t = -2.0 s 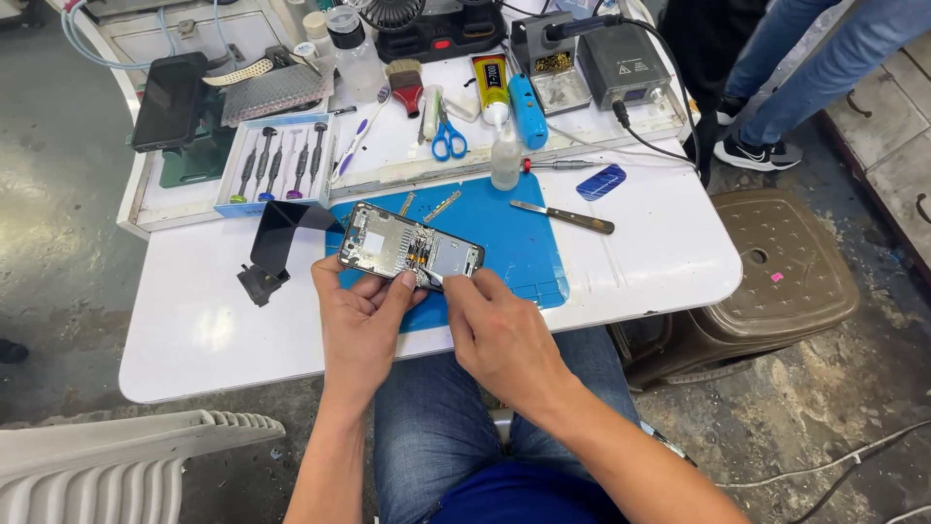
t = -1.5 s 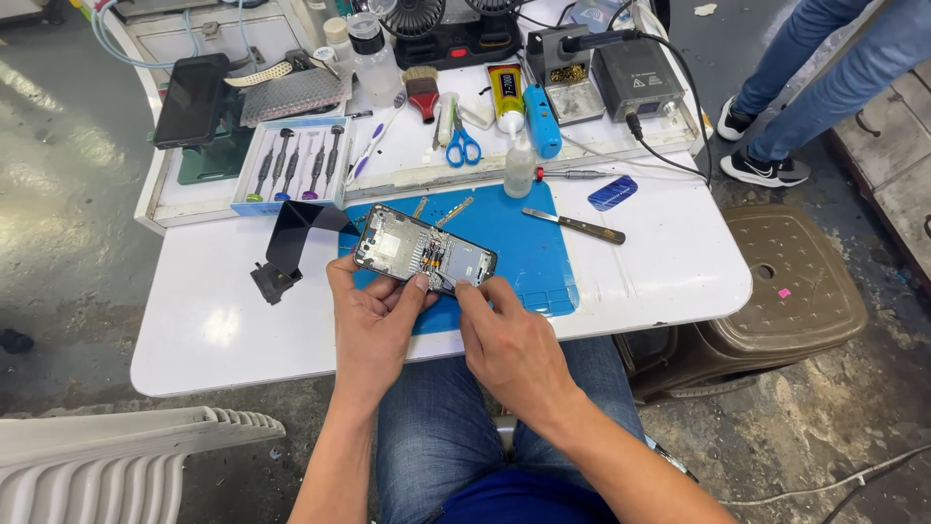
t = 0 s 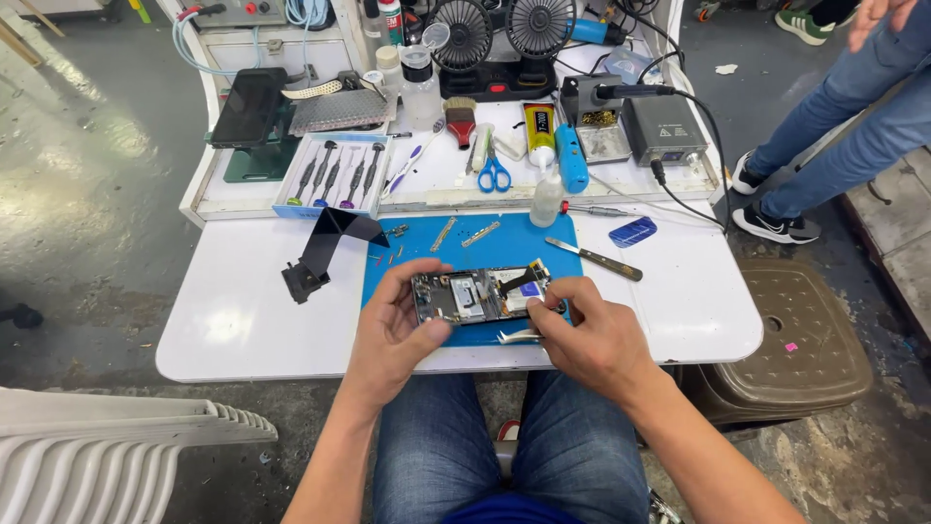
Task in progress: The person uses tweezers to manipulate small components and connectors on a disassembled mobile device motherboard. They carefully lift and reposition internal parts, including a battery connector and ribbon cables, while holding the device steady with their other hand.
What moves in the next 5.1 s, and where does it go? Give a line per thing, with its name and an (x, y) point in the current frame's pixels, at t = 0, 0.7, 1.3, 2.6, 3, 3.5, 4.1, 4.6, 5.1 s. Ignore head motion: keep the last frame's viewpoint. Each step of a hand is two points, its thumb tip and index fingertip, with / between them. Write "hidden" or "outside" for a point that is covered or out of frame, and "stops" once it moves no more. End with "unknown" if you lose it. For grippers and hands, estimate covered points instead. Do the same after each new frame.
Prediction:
disassembled foldable phone: (483, 294) (507, 310) (485, 313) (490, 323) stops
metal tweezers: (519, 336) (542, 373) (588, 292) (529, 301) (527, 297) (527, 300) (531, 306) (526, 306) (533, 310)
left hand: (450, 324)/(434, 262) (517, 359)/(494, 272) (506, 349)/(489, 276) (510, 359)/(500, 288) stops
right hand: (546, 305)/(539, 315) (561, 322)/(557, 336) (535, 300)/(544, 254) (505, 310)/(508, 308) (509, 315)/(508, 306) (506, 314)/(505, 306) (507, 311)/(504, 299) (506, 314)/(507, 310) (511, 313)/(507, 309)

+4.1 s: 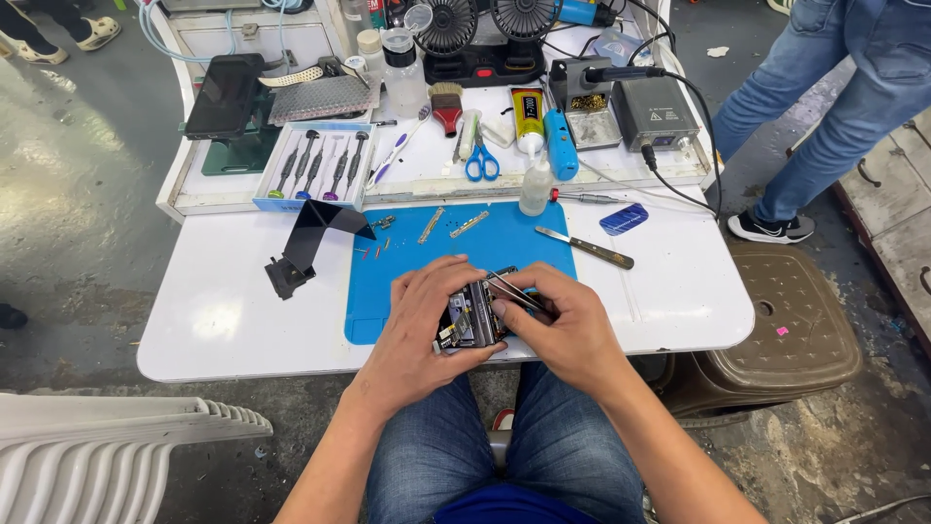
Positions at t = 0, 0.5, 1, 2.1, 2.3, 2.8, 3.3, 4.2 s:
disassembled foldable phone: (480, 313) (483, 316) (484, 314) (482, 310) (485, 310) (482, 304) (484, 303) (457, 295)
metal tweezers: (521, 297) (518, 298) (526, 300) (525, 290) (523, 287) (524, 285) (531, 280) (547, 269)
left hand: (498, 349)/(488, 277) (499, 353)/(491, 279) (499, 355)/(491, 278) (486, 333)/(489, 281) (487, 335)/(493, 282) (488, 332)/(484, 270) (491, 334)/(480, 268) (473, 337)/(436, 256)
right hand: (497, 302)/(494, 290) (496, 306)/(496, 301) (500, 305)/(496, 301) (494, 311)/(495, 279) (498, 310)/(499, 275) (498, 297)/(500, 286) (497, 295)/(503, 289) (554, 265)/(552, 249)

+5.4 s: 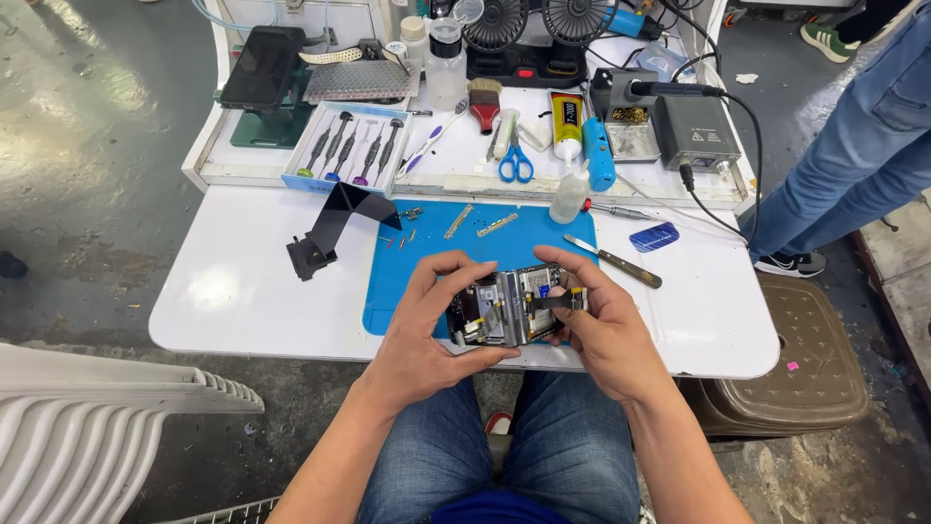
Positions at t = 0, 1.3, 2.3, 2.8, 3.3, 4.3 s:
disassembled foldable phone: (508, 307) (502, 320) (483, 300) (489, 302) stops
left hand: (508, 349)/(491, 266) (478, 347)/(533, 292) (460, 302)/(506, 304) (468, 307)/(506, 297) (471, 311)/(502, 291) (479, 313)/(494, 273)
right hand: (549, 293)/(537, 251) (569, 359)/(562, 307) (507, 316)/(493, 312) (513, 319)/(505, 317) (516, 326)/(510, 324) (519, 329)/(508, 330)

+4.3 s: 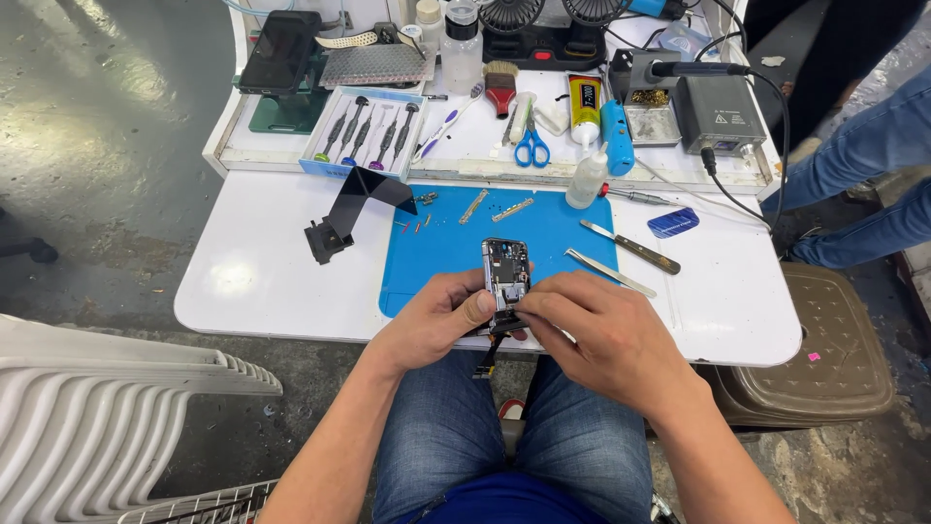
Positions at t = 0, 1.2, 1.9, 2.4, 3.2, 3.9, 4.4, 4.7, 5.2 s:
disassembled foldable phone: (506, 285) (489, 292) (477, 291) (489, 288) (468, 298) stops
left hand: (490, 294)/(506, 256) (507, 270)/(478, 233) (413, 247)/(470, 205) (461, 283)/(461, 210) (416, 268)/(458, 213) (417, 265)/(461, 214) (417, 265)/(455, 211) (425, 272)/(463, 213) (429, 277)/(462, 216)
right hand: (531, 311)/(519, 312) (507, 309)/(523, 259) (487, 285)/(505, 285) (468, 316)/(485, 286) (473, 313)/(483, 278) (476, 308)/(479, 282) (472, 306)/(472, 305) (476, 308)/(483, 295) (475, 312)/(479, 301)

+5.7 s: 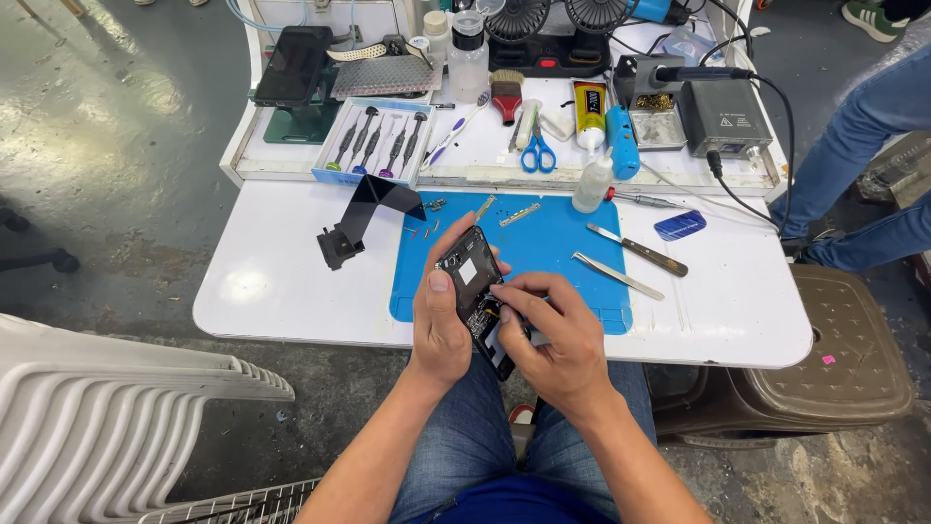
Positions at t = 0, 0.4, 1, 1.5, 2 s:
left hand: (433, 276)/(466, 219) (435, 277)/(470, 220) (416, 258)/(464, 210) (432, 234)/(489, 208) (429, 232)/(481, 216)
right hand: (509, 304)/(494, 288) (497, 314)/(496, 283) (498, 327)/(499, 287) (495, 279)/(490, 268) (493, 275)/(491, 261)

